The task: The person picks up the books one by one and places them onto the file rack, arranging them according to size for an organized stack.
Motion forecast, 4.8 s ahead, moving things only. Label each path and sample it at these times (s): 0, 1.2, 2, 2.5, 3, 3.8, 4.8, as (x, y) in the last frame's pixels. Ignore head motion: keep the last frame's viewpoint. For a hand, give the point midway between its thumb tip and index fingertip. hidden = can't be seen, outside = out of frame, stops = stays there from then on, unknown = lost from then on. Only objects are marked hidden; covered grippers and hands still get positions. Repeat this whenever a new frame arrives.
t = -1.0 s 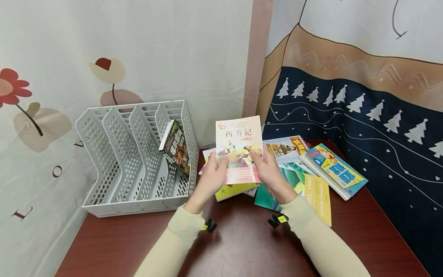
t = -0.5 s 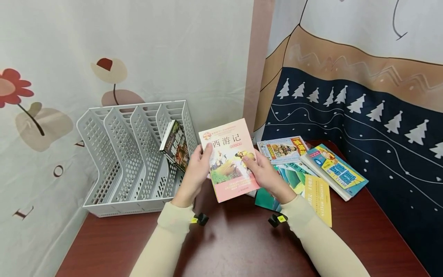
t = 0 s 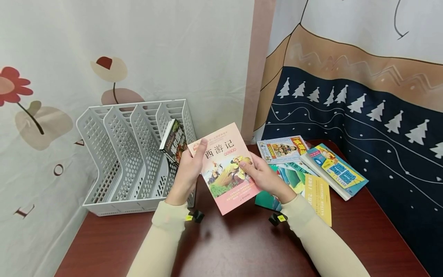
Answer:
pink Journey to the West book: (224, 167) (182, 167) (135, 169) (130, 160) (151, 148) (156, 149) (158, 146)
left hand: (203, 141) (165, 146) (113, 149) (112, 148) (137, 148) (148, 149) (154, 158)
right hand: (232, 157) (211, 184) (181, 185) stops

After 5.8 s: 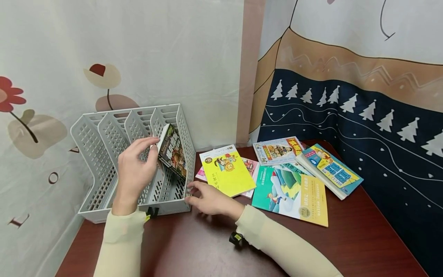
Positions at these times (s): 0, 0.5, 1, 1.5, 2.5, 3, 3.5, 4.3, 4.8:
yellow book with lion cartoon: (227, 172) (227, 172) (227, 172) (227, 172) (227, 174) (228, 172) (229, 158) (220, 157) (224, 179)
left hand: (150, 143) (179, 151) (208, 161) (221, 168) (207, 174) (208, 173) (206, 163) (200, 153) (209, 168)
right hand: (178, 193) (190, 190) (206, 182) (223, 176) (237, 166) (233, 164) (236, 154) (243, 148) (243, 149)

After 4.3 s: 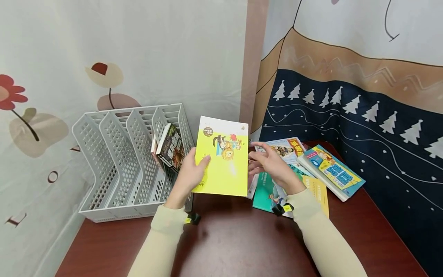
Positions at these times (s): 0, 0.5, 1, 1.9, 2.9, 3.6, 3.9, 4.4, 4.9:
yellow book with lion cartoon: (221, 157) (225, 180) (230, 185) (232, 153) (225, 172) (227, 179) (226, 175) (224, 155) (220, 160)
left hand: (202, 153) (210, 168) (214, 173) (198, 147) (200, 158) (205, 164) (200, 157) (200, 148) (206, 151)
right hand: (245, 148) (245, 149) (240, 155) (253, 137) (244, 154) (233, 167) (233, 164) (239, 150) (233, 154)

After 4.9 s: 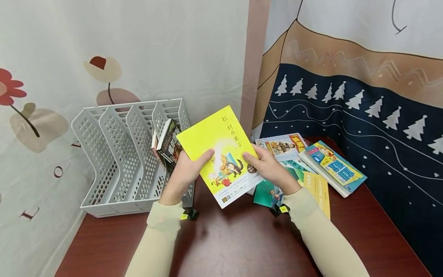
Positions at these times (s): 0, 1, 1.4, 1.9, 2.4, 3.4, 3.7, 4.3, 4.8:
yellow book with lion cartoon: (221, 156) (184, 156) (155, 157) (120, 164) (120, 157) (121, 145) (126, 150) (131, 152) (131, 151)
left hand: (207, 148) (169, 146) (140, 149) (106, 158) unknown
right hand: (234, 150) (219, 171) (195, 180) (180, 179) (180, 181) stops

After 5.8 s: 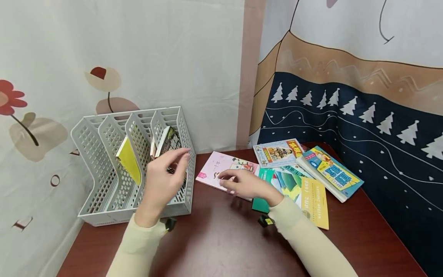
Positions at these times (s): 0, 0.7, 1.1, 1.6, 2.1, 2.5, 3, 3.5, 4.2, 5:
green and gold illustrated book: (291, 196) (291, 196) (291, 196) (291, 196) (293, 196) (293, 194) (295, 180) (250, 165) (236, 182) (237, 180)
left hand: (183, 154) (242, 187) (247, 204) (248, 210) (248, 211) (247, 211) (247, 180) (214, 158) (208, 160) (197, 150)
right hand: (212, 182) (281, 166) (306, 183) (314, 190) (319, 186) (315, 176) (316, 159) (270, 144) (253, 161) (244, 166)

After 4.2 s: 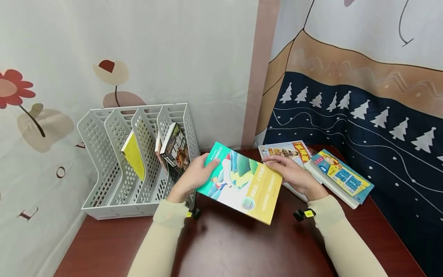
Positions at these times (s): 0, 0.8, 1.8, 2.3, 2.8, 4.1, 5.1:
green and gold illustrated book: (240, 182) (242, 181) (225, 173) (210, 174) (181, 173) (117, 171) (78, 173)
left hand: (213, 159) (202, 148) (212, 156) (198, 156) (167, 157) (98, 162) (59, 162)
right hand: (259, 161) (249, 167) (239, 169) (231, 187) (216, 194) (181, 190) (182, 189)

